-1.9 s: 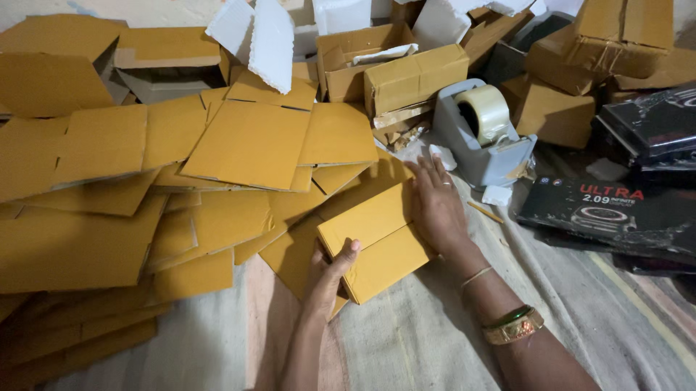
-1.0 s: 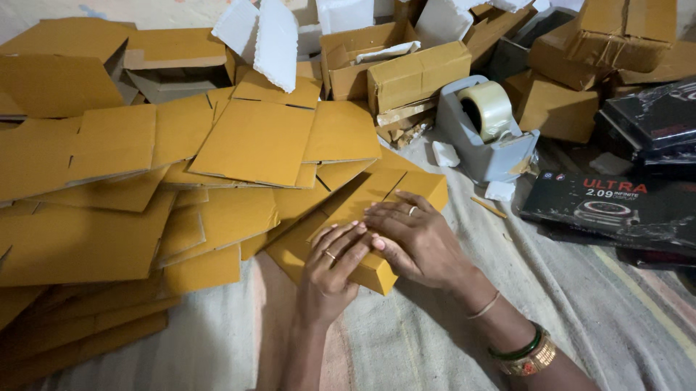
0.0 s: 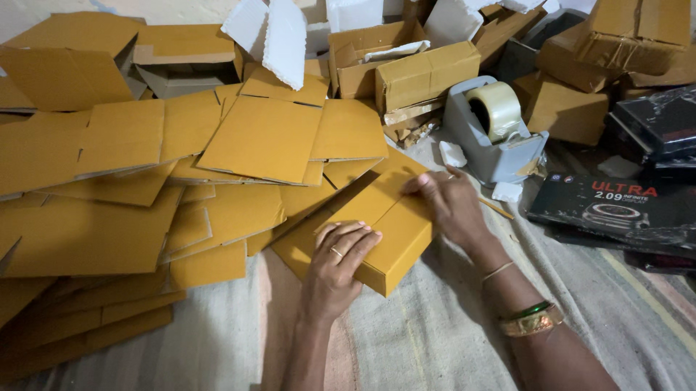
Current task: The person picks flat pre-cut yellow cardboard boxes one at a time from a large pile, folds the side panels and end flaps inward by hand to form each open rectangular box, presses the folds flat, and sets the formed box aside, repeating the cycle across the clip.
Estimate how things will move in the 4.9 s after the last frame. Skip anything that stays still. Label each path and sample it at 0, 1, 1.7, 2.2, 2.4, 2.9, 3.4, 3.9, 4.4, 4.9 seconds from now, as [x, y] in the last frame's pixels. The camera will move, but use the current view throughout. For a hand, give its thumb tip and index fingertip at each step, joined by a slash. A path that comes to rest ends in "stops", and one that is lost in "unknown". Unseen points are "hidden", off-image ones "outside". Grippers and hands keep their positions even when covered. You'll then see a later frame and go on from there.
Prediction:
yellow cardboard box: [390, 225] [411, 222] [401, 226] [398, 225] [411, 223] [410, 222] [389, 226] [389, 226] [407, 213] [391, 222]
left hand: [354, 258]/[376, 235] [379, 297]/[390, 233] [471, 232]/[426, 163] [467, 238]/[421, 170] [451, 255]/[397, 185] [393, 240]/[320, 208] [375, 237]/[352, 214] [372, 236]/[350, 215] stops
right hand: [422, 175]/[409, 191] [440, 181]/[434, 173] [446, 185]/[433, 169] [444, 186]/[434, 171] [443, 185]/[435, 170] [453, 180]/[441, 165] [419, 187]/[424, 154] [413, 190]/[410, 159] [368, 235]/[352, 201] [422, 183]/[424, 150]

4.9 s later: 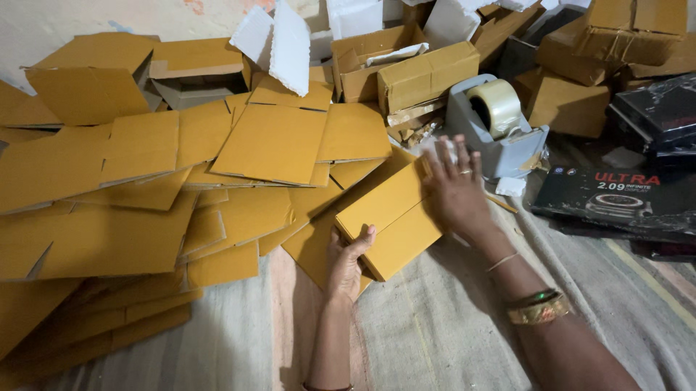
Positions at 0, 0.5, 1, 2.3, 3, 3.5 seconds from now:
yellow cardboard box: [396, 219] [391, 221] [434, 217] [423, 217] [416, 218] [416, 221]
left hand: [375, 231]/[356, 214] [374, 232]/[354, 216] [404, 252]/[377, 215] [459, 260]/[425, 172] [458, 253]/[423, 169] [422, 248]/[360, 191]
right hand: [425, 181]/[426, 148] [417, 187]/[411, 158] [380, 218]/[380, 211] [461, 150]/[445, 164] [462, 153]/[441, 162] [460, 153]/[438, 166]

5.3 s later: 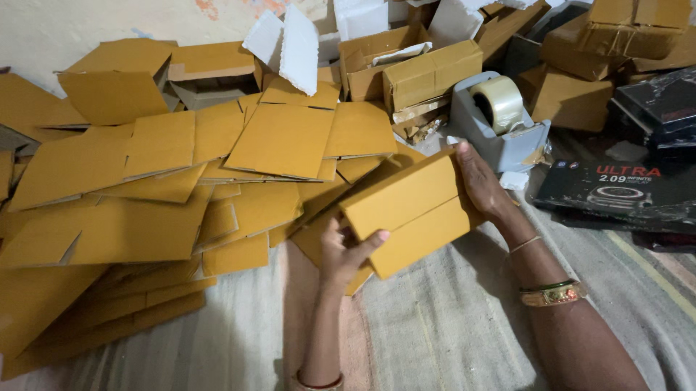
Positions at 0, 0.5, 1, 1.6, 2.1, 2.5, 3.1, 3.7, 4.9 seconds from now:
yellow cardboard box: [318, 230] [318, 230] [376, 218] [393, 193] [393, 199] [389, 181] [389, 201] [389, 206] [381, 209]
left hand: [376, 235]/[361, 218] [123, 293]/[139, 229] [327, 246]/[306, 244] [340, 235]/[334, 222] [375, 266]/[334, 197] [336, 219]/[296, 197] [327, 222]/[307, 187] [348, 222]/[342, 201] [343, 221]/[339, 213]
right hand: [465, 145]/[448, 152] [471, 141]/[463, 139] [438, 176]/[453, 167] [484, 151]/[473, 141] [486, 138]/[448, 139] [507, 131]/[458, 141] [481, 153]/[461, 158] [446, 184]/[448, 143] [452, 176]/[450, 157]

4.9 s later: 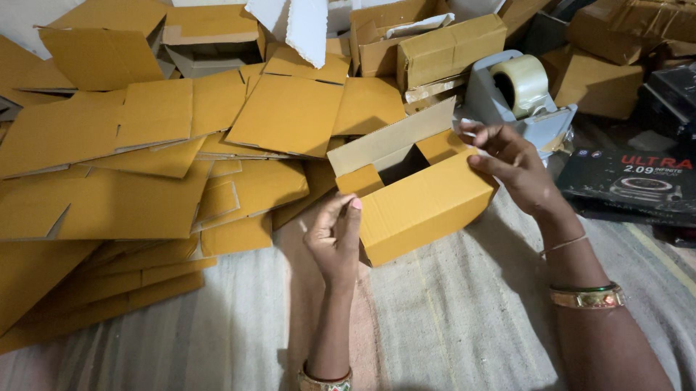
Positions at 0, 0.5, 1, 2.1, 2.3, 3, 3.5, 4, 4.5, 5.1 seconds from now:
left hand: [356, 204]/[350, 195] [365, 205]/[328, 166] [362, 205]/[360, 194] [360, 200]/[355, 185] [360, 200]/[356, 190] [361, 199]/[355, 184] [363, 198]/[355, 185] [353, 195]/[352, 186] [371, 198]/[352, 174] [466, 199]/[416, 143]
right hand: [474, 160]/[472, 139] [478, 172]/[464, 104] [461, 154]/[456, 155] [456, 165]/[449, 143] [456, 169]/[447, 147] [408, 181]/[412, 145] [418, 185]/[419, 151] [437, 167]/[445, 135] [458, 160]/[456, 137] [465, 166]/[459, 139]

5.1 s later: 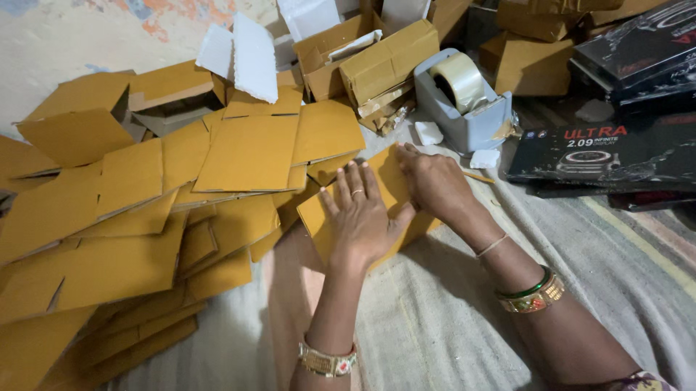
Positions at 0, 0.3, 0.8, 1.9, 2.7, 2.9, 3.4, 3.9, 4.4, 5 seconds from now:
yellow cardboard box: [372, 209] [367, 211] [370, 210] [365, 209] [368, 214] [361, 213] [362, 183] [382, 207] [378, 213] [378, 212]
left hand: [414, 206]/[361, 161] [419, 226]/[386, 144] [419, 233]/[352, 167] [395, 248]/[330, 182] [315, 214]/[328, 208] [305, 218]/[317, 204] [353, 241]/[335, 211] [364, 279]/[361, 254] [368, 274]/[335, 216] [357, 246]/[361, 258]
right hand: [410, 173]/[400, 149] [403, 169]/[401, 148] [401, 171]/[399, 147] [375, 177]/[382, 139] [394, 168]/[419, 154] [391, 172]/[409, 158] [421, 160]/[406, 143] [426, 157]/[421, 153] [412, 182]/[404, 177] [424, 163]/[418, 170]

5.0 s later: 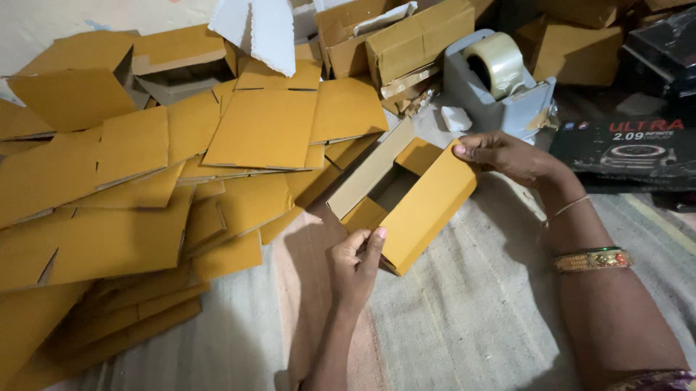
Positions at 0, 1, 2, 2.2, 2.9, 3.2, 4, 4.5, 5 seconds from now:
left hand: [382, 232]/[385, 246] [375, 231]/[329, 213] [382, 235]/[365, 219] [380, 233]/[366, 232] [379, 236]/[352, 211] [379, 235]/[350, 208] [363, 230]/[336, 194] [354, 222]/[324, 188] [360, 220]/[319, 204]
right hand: [458, 148]/[447, 156] [446, 154]/[441, 125] [436, 134]/[433, 136] [434, 149]/[445, 140] [433, 148]/[438, 160] [434, 145]/[431, 139] [432, 144]/[420, 133] [435, 141]/[421, 134] [420, 152]/[420, 135]

